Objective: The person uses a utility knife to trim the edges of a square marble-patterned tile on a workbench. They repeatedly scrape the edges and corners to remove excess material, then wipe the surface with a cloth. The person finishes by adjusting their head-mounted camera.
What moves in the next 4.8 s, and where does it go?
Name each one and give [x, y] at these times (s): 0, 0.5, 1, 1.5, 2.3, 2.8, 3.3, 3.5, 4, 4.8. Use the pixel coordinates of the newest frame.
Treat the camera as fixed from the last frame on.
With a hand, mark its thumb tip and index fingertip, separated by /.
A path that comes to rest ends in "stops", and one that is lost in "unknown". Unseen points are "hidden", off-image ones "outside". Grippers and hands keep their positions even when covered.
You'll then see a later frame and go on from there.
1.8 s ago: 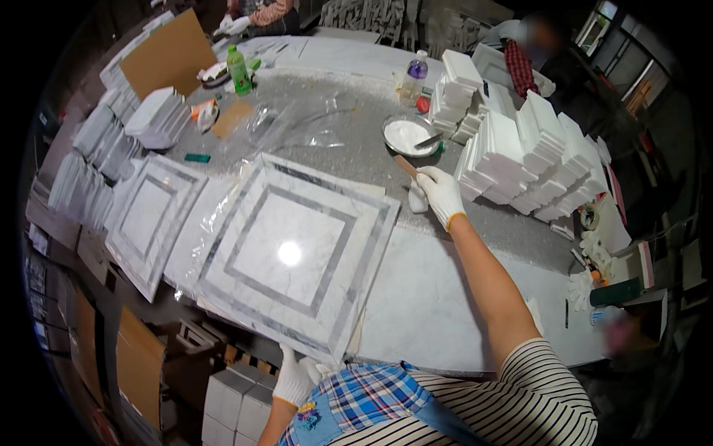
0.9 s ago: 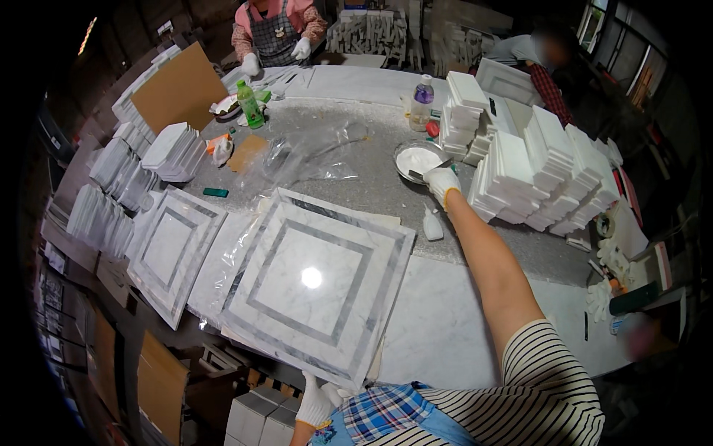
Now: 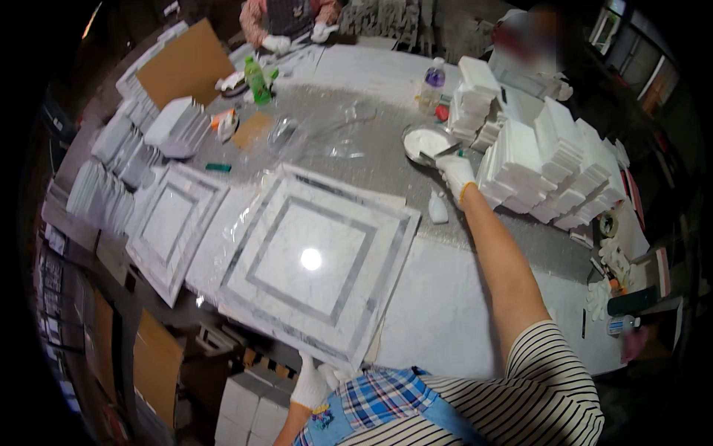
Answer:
flat metal utility blade: [429, 158] [386, 280] [374, 354] [371, 355] [369, 353] [366, 352] [364, 357] [363, 354] [347, 352] [356, 354]
left hand: [300, 344]/[345, 348] [304, 344]/[354, 350] [305, 341]/[356, 348] [304, 342]/[355, 349] [304, 341]/[353, 347] [303, 342]/[357, 351] [305, 343]/[360, 354] [308, 341]/[360, 353] [305, 343]/[354, 343] [304, 341]/[357, 347]
right hand: [440, 163]/[439, 169] [403, 281]/[400, 281] [390, 353]/[387, 349] [388, 355]/[383, 349] [389, 355]/[386, 349] [383, 347]/[380, 343] [381, 354]/[379, 349] [381, 351]/[379, 346] [365, 344]/[357, 341] [373, 342]/[365, 340]

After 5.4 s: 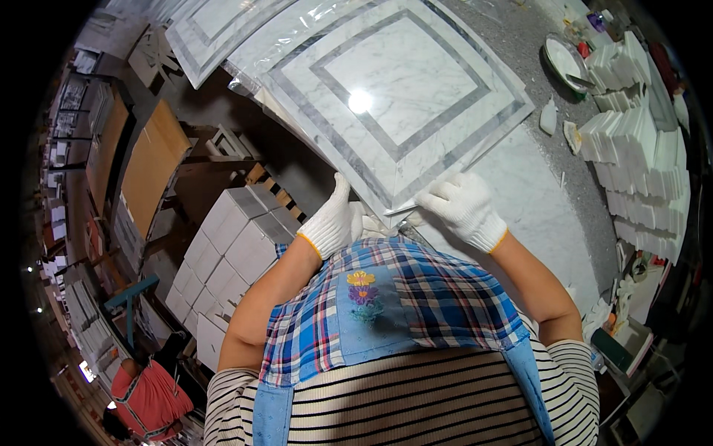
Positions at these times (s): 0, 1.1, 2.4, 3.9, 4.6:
left hand: [339, 168]/[391, 204] [341, 170]/[389, 197] [339, 169]/[392, 204] [334, 164]/[381, 195] [338, 165]/[382, 188]
right hand: [429, 211]/[427, 199] [428, 216]/[427, 204] [436, 220]/[428, 211] [411, 217]/[405, 201] [413, 213]/[401, 195]

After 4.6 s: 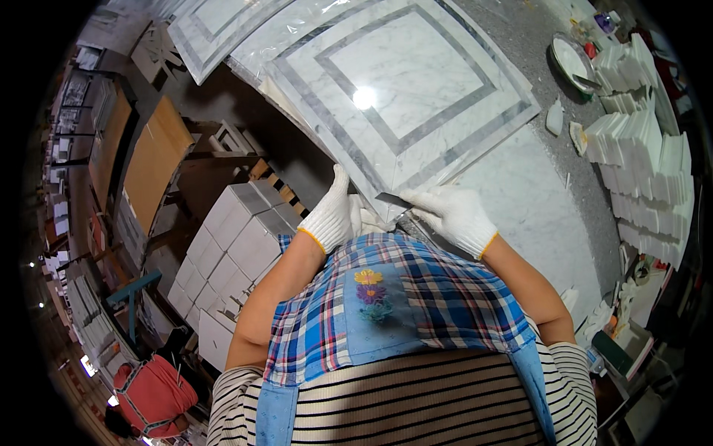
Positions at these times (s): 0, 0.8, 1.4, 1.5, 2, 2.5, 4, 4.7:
flat metal utility blade: [394, 201] [422, 177] [559, 71] [561, 73] [568, 70] [444, 177] [413, 202] [391, 203]
left hand: [342, 162]/[387, 186] [337, 164]/[378, 190] [329, 165]/[370, 192] [328, 166]/[371, 192] [332, 166]/[372, 186] [341, 164]/[381, 184] [340, 163]/[379, 184] [343, 161]/[383, 178]
right hand: [417, 212]/[406, 194] [442, 190]/[437, 170] [568, 83]/[565, 84] [565, 82]/[563, 85] [574, 84]/[571, 83] [467, 182]/[459, 178] [432, 209]/[433, 204] [417, 208]/[411, 196]

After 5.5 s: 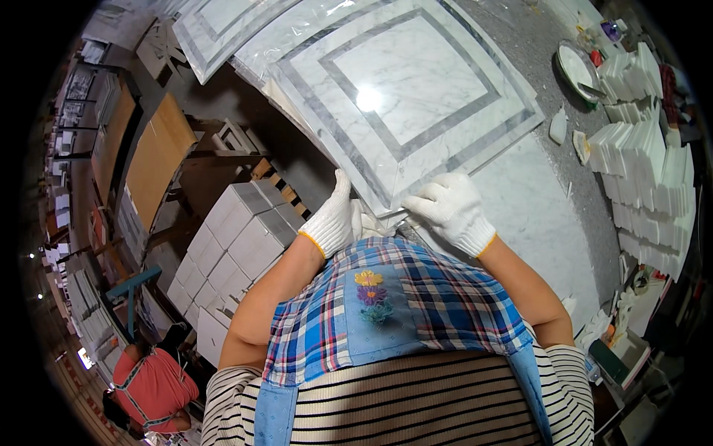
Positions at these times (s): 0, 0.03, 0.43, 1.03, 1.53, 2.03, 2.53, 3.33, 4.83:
flat metal utility blade: [392, 212] [392, 212] [392, 214] [392, 214] [390, 213] [396, 215] [395, 207] [421, 195] [449, 173]
right hand: [416, 215]/[411, 203] [415, 214]/[410, 203] [418, 218]/[412, 208] [419, 215]/[414, 208] [417, 215]/[410, 205] [420, 218]/[418, 209] [422, 213]/[417, 200] [437, 213]/[437, 198] [466, 181]/[461, 182]

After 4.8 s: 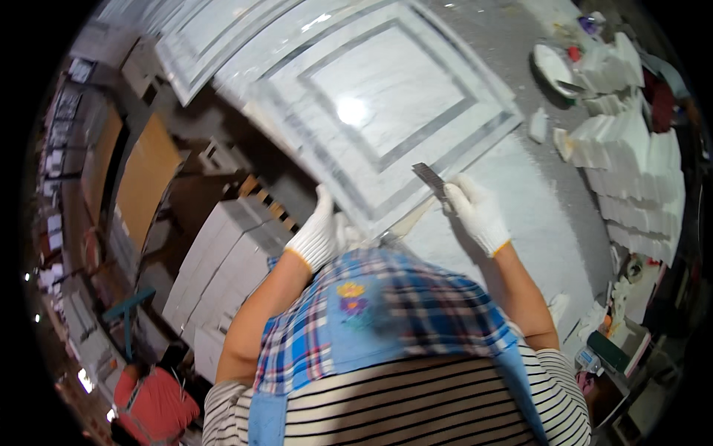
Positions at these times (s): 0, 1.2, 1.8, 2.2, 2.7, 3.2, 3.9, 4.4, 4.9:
flat metal utility blade: [430, 181] [507, 159] stops
small white glue bottle: [538, 126] [538, 126] [528, 123] [532, 123] [413, 225] [409, 234] stops
right hand: [447, 187]/[443, 189] [522, 158]/[524, 156] [540, 107]/[551, 114] [529, 129]/[531, 123] [417, 233]/[418, 218] [410, 242]/[420, 233] stops

